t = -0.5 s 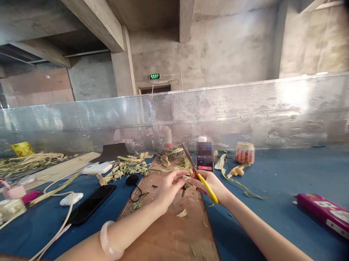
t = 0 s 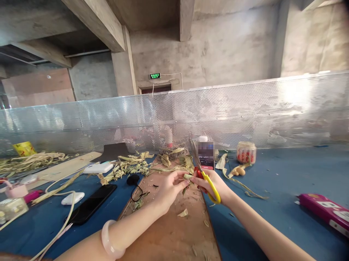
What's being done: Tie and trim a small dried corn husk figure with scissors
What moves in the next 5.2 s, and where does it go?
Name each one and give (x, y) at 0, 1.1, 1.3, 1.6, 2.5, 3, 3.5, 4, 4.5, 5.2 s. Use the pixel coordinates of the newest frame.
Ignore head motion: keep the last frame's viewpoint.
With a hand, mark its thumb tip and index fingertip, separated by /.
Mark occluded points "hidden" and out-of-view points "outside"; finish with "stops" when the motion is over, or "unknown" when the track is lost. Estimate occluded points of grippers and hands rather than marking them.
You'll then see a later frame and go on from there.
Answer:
scissors with red and yellow handles: (201, 171) (204, 167) (202, 174) (201, 176) (201, 174) (201, 173) (201, 174) (201, 175) (202, 176) (201, 180)
small dried corn husk figure: (188, 178) (184, 176) (180, 180) (179, 181) (179, 179) (179, 178) (180, 178) (178, 177) (177, 179) (176, 185)
left hand: (190, 180)/(189, 174) (183, 175)/(183, 169) (180, 175)/(182, 168) (181, 176)/(182, 167) (179, 175)/(181, 168) (179, 175)/(180, 170) (179, 174)/(177, 172) (177, 174)/(178, 171) (176, 173)/(180, 173) (177, 180)/(182, 180)
right hand: (192, 179)/(197, 183) (204, 173)/(207, 171) (206, 178)/(204, 171) (205, 178)/(204, 172) (206, 174)/(206, 170) (206, 172)/(207, 170) (207, 172)/(208, 171) (207, 173)/(206, 171) (208, 173)/(208, 173) (206, 178)/(207, 178)

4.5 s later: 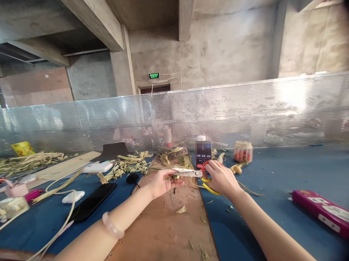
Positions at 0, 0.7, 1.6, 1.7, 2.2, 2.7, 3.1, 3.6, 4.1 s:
scissors with red and yellow handles: (200, 174) (199, 179) (198, 182) (199, 179) (201, 171) (201, 186) hidden hidden hidden
small dried corn husk figure: (176, 177) (175, 183) (174, 182) (174, 179) (172, 168) (177, 170) (185, 175) stops
left hand: (175, 172)/(179, 172) (176, 178)/(181, 178) (175, 181)/(178, 178) (175, 180)/(177, 178) (170, 167)/(173, 164) (176, 169)/(176, 165) (185, 177)/(184, 171) (186, 176)/(184, 172) (184, 174)/(182, 170)
right hand: (207, 171)/(206, 171) (204, 176)/(205, 176) (206, 181)/(204, 179) (205, 179)/(204, 177) (203, 177)/(209, 173) (201, 175)/(202, 175) (193, 179)/(190, 176) (194, 180)/(192, 182) (193, 181)/(192, 182)

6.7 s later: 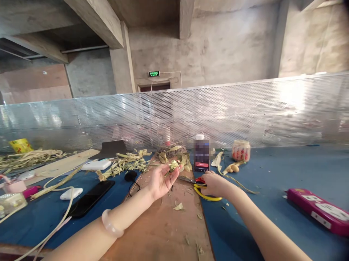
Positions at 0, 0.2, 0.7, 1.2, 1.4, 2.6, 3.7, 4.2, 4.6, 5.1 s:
scissors with red and yellow handles: (197, 184) (198, 184) (195, 173) (194, 165) (195, 162) (207, 155) (195, 169) (193, 170) stops
left hand: (169, 165)/(175, 163) (170, 164)/(178, 163) (173, 167)/(179, 162) (166, 161)/(177, 165) (168, 163)/(178, 168) (173, 165)/(175, 168) (174, 166)/(175, 167) stops
right hand: (202, 190)/(204, 184) (202, 191)/(204, 181) (202, 179)/(200, 169) (197, 173)/(198, 164) (197, 169)/(197, 164) (207, 156)/(205, 158) (200, 177)/(199, 166) (199, 178)/(198, 168) (198, 178)/(198, 169) (197, 178)/(197, 171)

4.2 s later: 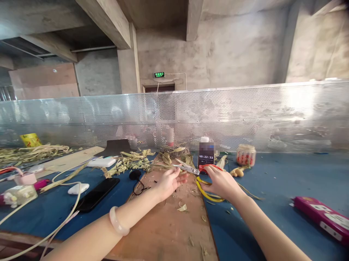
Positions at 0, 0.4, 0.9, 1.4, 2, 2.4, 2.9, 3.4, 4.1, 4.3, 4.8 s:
scissors with red and yellow handles: (198, 173) (198, 173) (197, 173) (196, 172) (195, 172) (194, 171) (193, 171) (193, 172) (193, 172) (193, 171) (200, 163)
small dried corn husk figure: (179, 170) (178, 171) (177, 170) (176, 169) (174, 165) stops
left hand: (181, 169)/(180, 170) (180, 169)/(178, 169) (180, 169)/(179, 169) (180, 168)/(180, 164) (180, 167)/(178, 157) stops
right hand: (203, 180)/(202, 170) (203, 180)/(202, 171) (202, 180)/(202, 173) (202, 179)/(203, 175) (198, 180)/(200, 172) (197, 179)/(199, 171) (195, 179)/(198, 172) (195, 180)/(198, 173) (195, 180)/(198, 172) (195, 179)/(199, 172) (200, 173)/(205, 164)

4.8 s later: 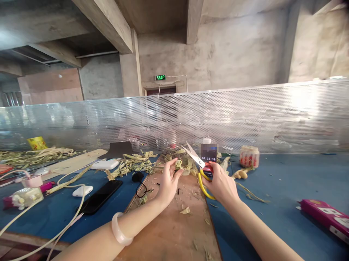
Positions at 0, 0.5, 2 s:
scissors with red and yellow handles: (202, 165) (200, 169) (197, 172)
right hand: (202, 175)/(208, 166) (201, 178)/(205, 169) (199, 180)/(202, 173)

